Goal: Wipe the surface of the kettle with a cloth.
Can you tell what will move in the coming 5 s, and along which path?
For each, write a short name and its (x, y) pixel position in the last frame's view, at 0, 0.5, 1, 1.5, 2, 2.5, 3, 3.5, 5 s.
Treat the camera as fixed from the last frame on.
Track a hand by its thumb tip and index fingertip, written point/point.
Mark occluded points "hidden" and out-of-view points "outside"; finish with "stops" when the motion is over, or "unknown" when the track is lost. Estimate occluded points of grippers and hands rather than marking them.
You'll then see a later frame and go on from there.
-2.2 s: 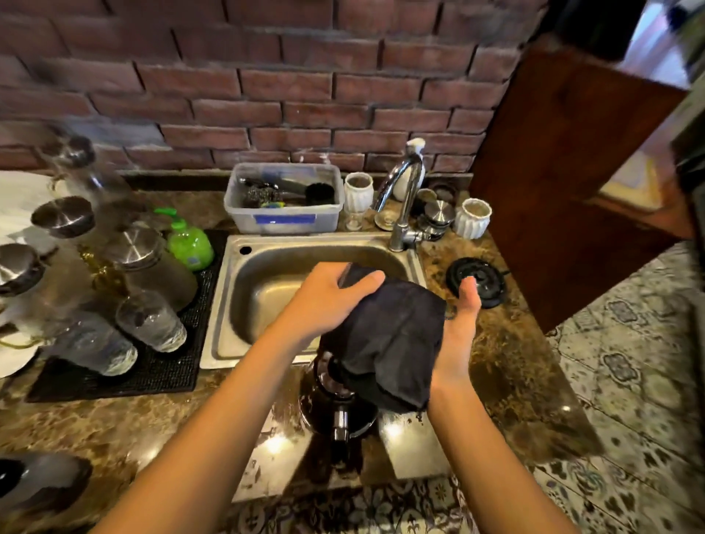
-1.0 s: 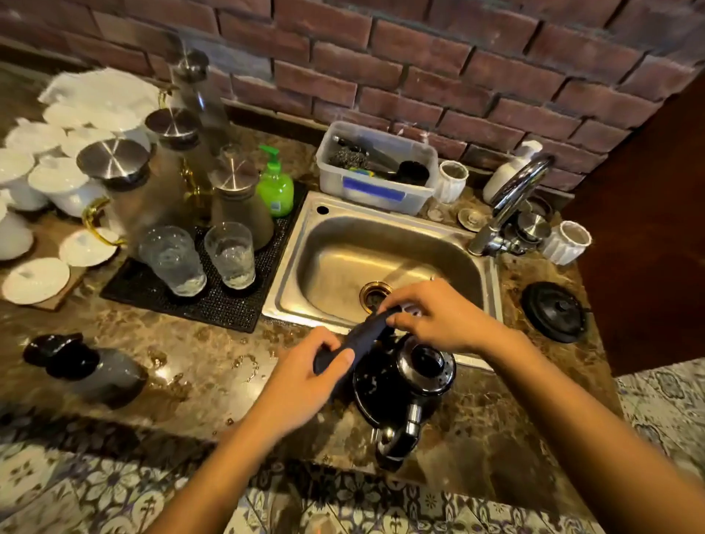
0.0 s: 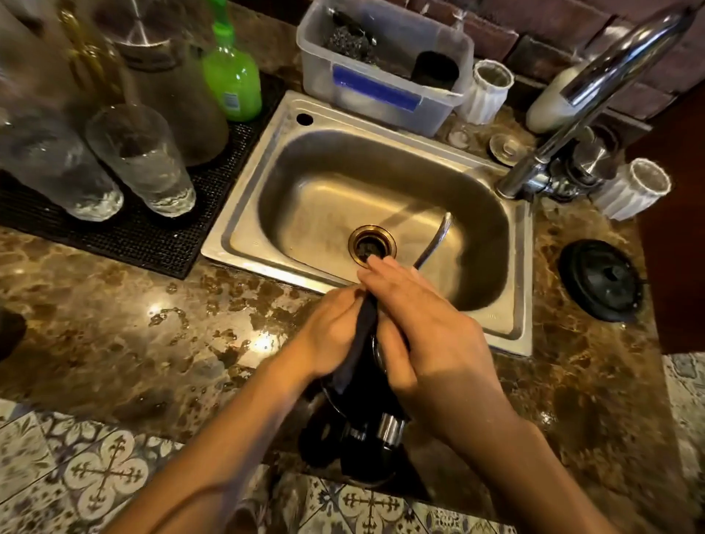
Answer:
dark navy cloth: (358, 347) (346, 371) (369, 328) (360, 355) (369, 323) (382, 338) (343, 370) (376, 301) (597, 316)
left hand: (374, 290)/(389, 298) (370, 392)/(342, 328) (382, 287)/(378, 308) (383, 389)/(356, 310) (377, 281)/(389, 309) (366, 292)/(396, 288) (361, 398)/(328, 328) (389, 249)/(389, 289) unknown
right hand: (381, 315)/(364, 267) (385, 318)/(360, 283) (379, 318)/(381, 257) (399, 299)/(373, 264) (381, 306)/(376, 261) (387, 300)/(387, 249) (382, 303)/(392, 248) (378, 300)/(392, 244) unknown

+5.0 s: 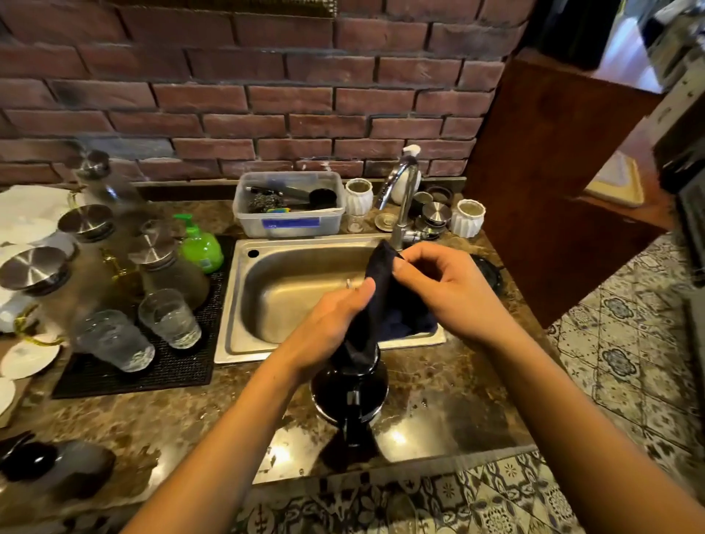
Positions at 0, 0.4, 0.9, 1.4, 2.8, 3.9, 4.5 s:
dark navy cloth: (386, 303) (480, 288) (523, 313) (500, 330) (501, 366) stops
left hand: (374, 279)/(396, 300) (484, 301)/(474, 281) (505, 306)/(505, 309) (503, 325)/(498, 316) (449, 349)/(451, 335) (306, 387)/(314, 383) (307, 389)/(319, 384)
right hand: (391, 260)/(391, 274) (502, 241)/(498, 253) (560, 284)/(556, 284) (542, 318)/(533, 314) (472, 357)/(467, 343) (357, 392)/(338, 403) (354, 392)/(345, 418)

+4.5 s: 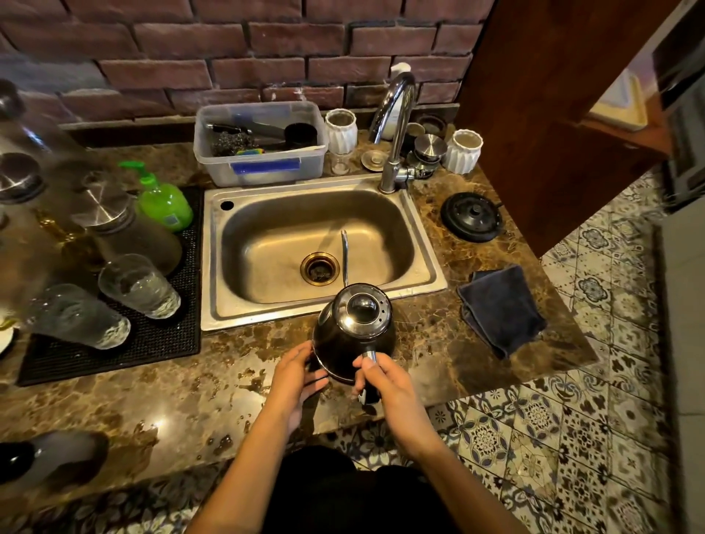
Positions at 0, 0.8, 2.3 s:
black gooseneck kettle: (355, 330) (446, 276) (496, 190)
left hand: (308, 350)/(320, 343) (392, 298)/(399, 290) (460, 211)/(460, 205)
right hand: (366, 355)/(356, 381) (485, 292)/(464, 313) (532, 182)/(513, 205)

